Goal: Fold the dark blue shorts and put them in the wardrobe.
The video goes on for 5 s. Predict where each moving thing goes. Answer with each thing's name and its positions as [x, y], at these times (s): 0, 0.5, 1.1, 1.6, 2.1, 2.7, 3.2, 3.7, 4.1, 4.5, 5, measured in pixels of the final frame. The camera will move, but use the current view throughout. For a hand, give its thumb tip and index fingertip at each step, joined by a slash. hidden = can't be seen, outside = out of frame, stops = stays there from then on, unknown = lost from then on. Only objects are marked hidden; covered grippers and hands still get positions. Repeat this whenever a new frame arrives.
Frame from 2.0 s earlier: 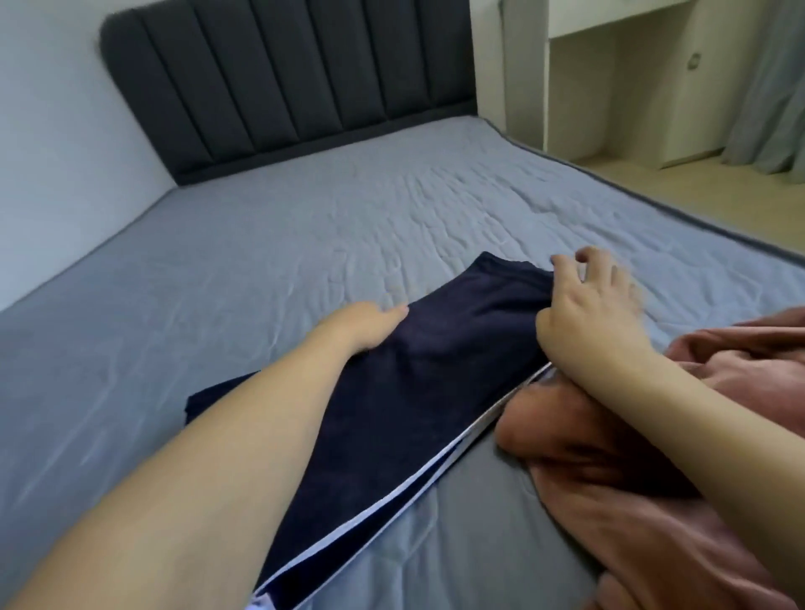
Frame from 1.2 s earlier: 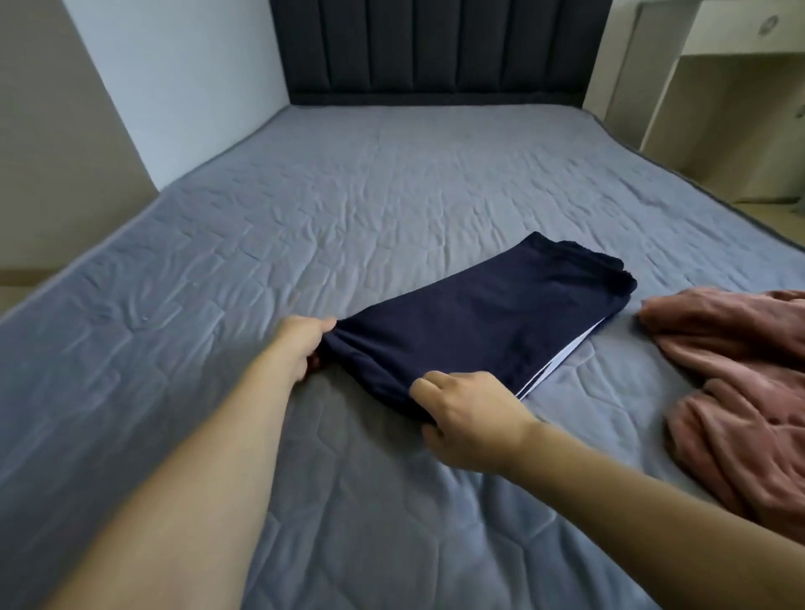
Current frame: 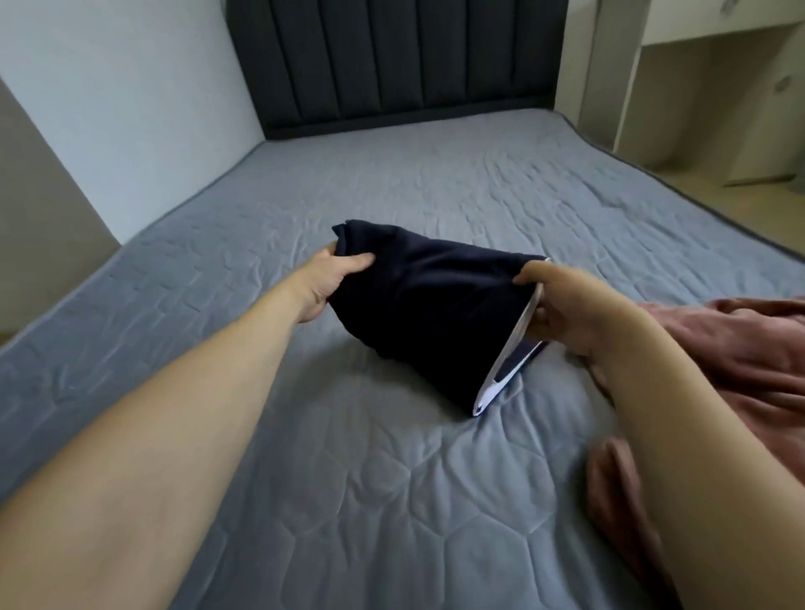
dark blue shorts: [440, 308] [516, 306] [468, 312] hidden hidden hidden hidden hidden hidden hidden hidden
left hand: [374, 259]/[378, 249] [460, 260]/[453, 261] [428, 253]/[414, 283] unknown
right hand: [513, 285]/[508, 285] [576, 296]/[569, 298] [506, 295]/[491, 307] unknown

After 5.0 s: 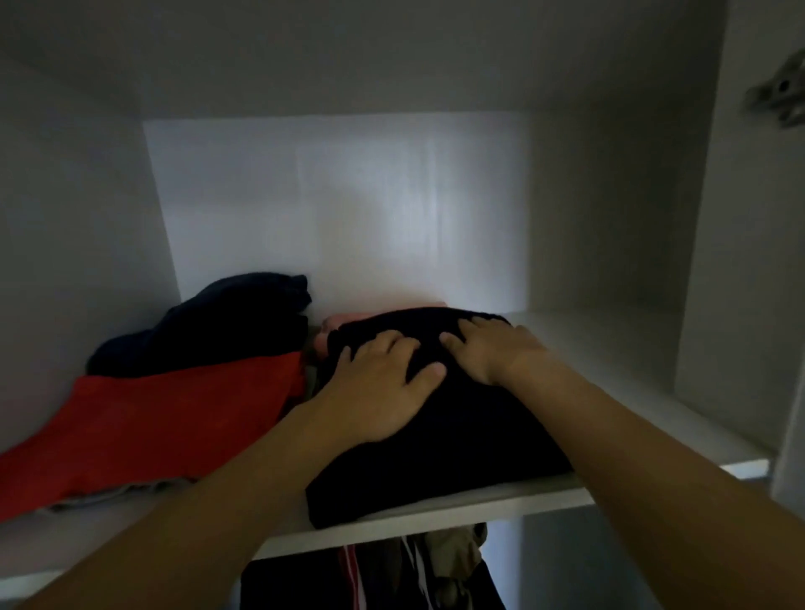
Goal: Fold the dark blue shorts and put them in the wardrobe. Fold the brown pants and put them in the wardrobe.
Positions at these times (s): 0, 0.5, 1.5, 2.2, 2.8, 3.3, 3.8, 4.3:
dark blue shorts: [440, 421] [457, 413] [402, 410] hidden hidden hidden hidden hidden
left hand: [443, 364]/[422, 341] [419, 444]/[437, 363] [502, 444]/[482, 373] unknown
right hand: [442, 332]/[459, 320] [450, 333]/[466, 315] [655, 415]/[675, 355] unknown

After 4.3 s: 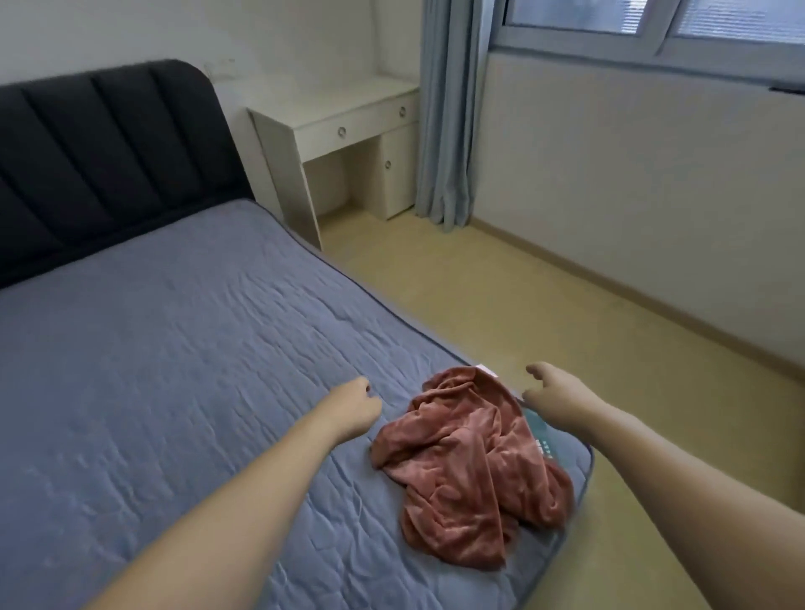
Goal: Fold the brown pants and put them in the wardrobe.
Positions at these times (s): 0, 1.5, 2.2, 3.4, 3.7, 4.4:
brown pants: [472, 465] [340, 410] [145, 503] [208, 574] outside hidden
left hand: [374, 397]/[366, 398] [245, 445]/[227, 438] [167, 606]/[162, 549] outside outside unknown
right hand: [525, 393]/[529, 367] [357, 370]/[351, 365] [268, 408]/[257, 414] [273, 561]/[259, 554] [164, 476]/[164, 461] unknown

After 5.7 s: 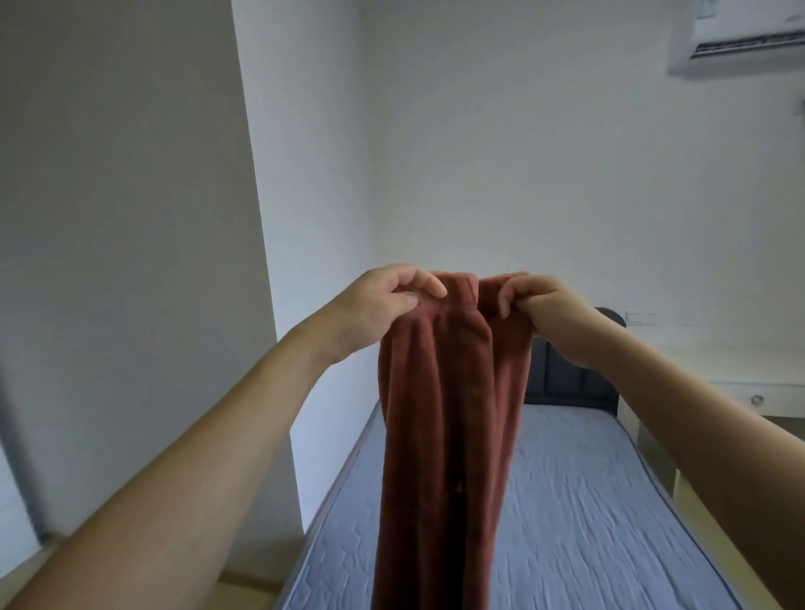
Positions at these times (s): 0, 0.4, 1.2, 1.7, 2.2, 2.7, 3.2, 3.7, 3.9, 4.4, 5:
brown pants: [448, 428] [454, 456] [408, 485] outside outside outside outside outside outside outside outside
left hand: [411, 300]/[439, 297] [432, 297]/[410, 280] [376, 310]/[392, 278] [655, 496]/[669, 507] outside outside outside outside outside outside outside
right hand: [521, 307]/[499, 309] [449, 327]/[442, 313] [473, 334]/[483, 301] [727, 543]/[730, 563] outside outside outside outside outside outside outside

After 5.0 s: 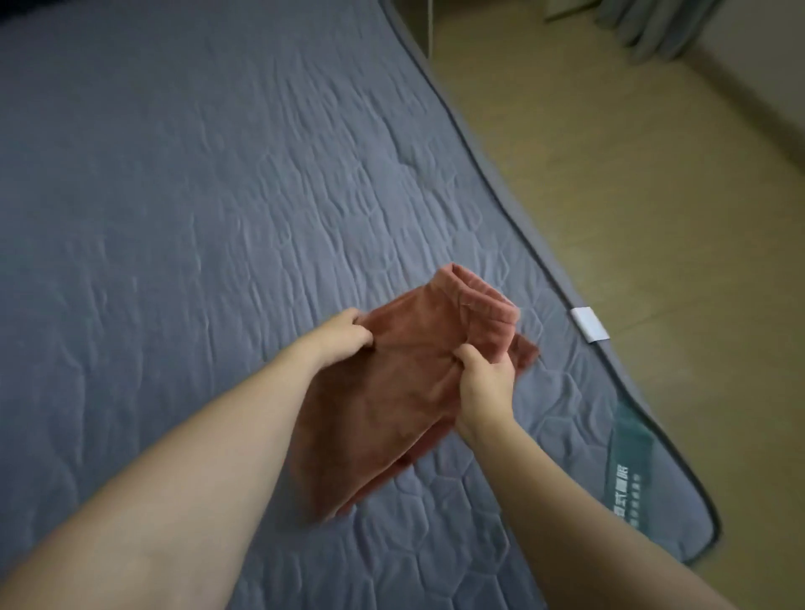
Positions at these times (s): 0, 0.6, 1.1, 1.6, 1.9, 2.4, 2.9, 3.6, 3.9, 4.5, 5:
brown pants: [396, 384] [411, 388] [400, 397] [278, 464] [332, 438] [309, 449] hidden hidden hidden hidden hidden
left hand: [371, 340]/[369, 333] [358, 369]/[334, 351] [269, 425]/[265, 424] [150, 441]/[176, 423] [296, 403]/[296, 364] [250, 391]/[257, 399] unknown
right hand: [454, 350]/[457, 333] [483, 354]/[518, 368] [299, 489]/[299, 498] [247, 533]/[269, 515] [352, 425]/[365, 444] [309, 411]/[324, 421] unknown

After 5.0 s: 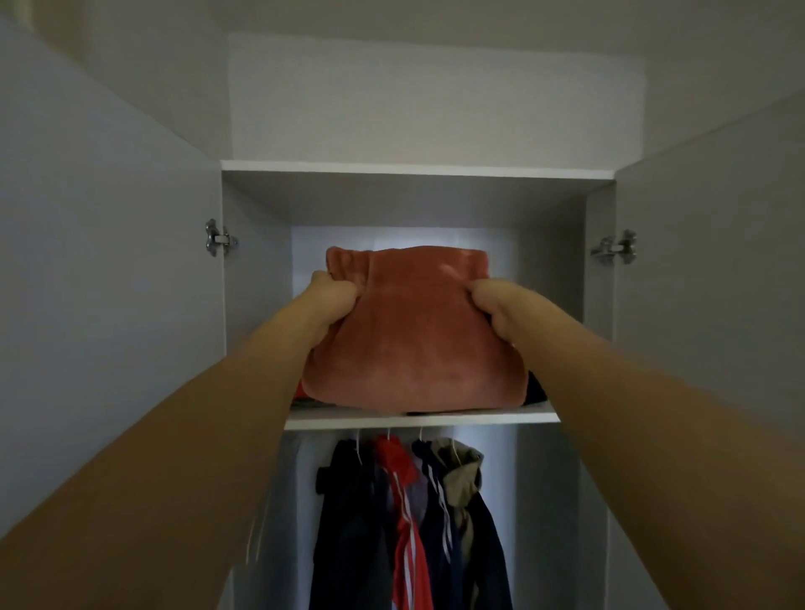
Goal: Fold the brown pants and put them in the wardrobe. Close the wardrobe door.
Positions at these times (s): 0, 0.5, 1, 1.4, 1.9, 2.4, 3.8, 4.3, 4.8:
brown pants: [413, 331] [331, 297] [327, 372] [328, 360] [320, 360] [320, 360] hidden hidden hidden
white wardrobe door: [111, 296] [111, 296] [111, 296] [111, 296] [111, 296] [111, 296] [321, 358] [326, 349] [317, 359]
left hand: [373, 289]/[349, 284] [297, 250]/[275, 260] [319, 334]/[312, 341] [313, 316]/[302, 324] [295, 308]/[280, 309] [194, 363]/[163, 361] [435, 351]/[362, 325] [434, 350]/[370, 323] [470, 367]/[429, 333]
right hand: [460, 288]/[449, 300] [369, 259]/[383, 262] [363, 342]/[369, 341] [363, 329]/[364, 334] [351, 304]/[351, 291] [290, 304]/[262, 271] [437, 292]/[418, 261] [441, 299]/[420, 270] [507, 292]/[500, 255]

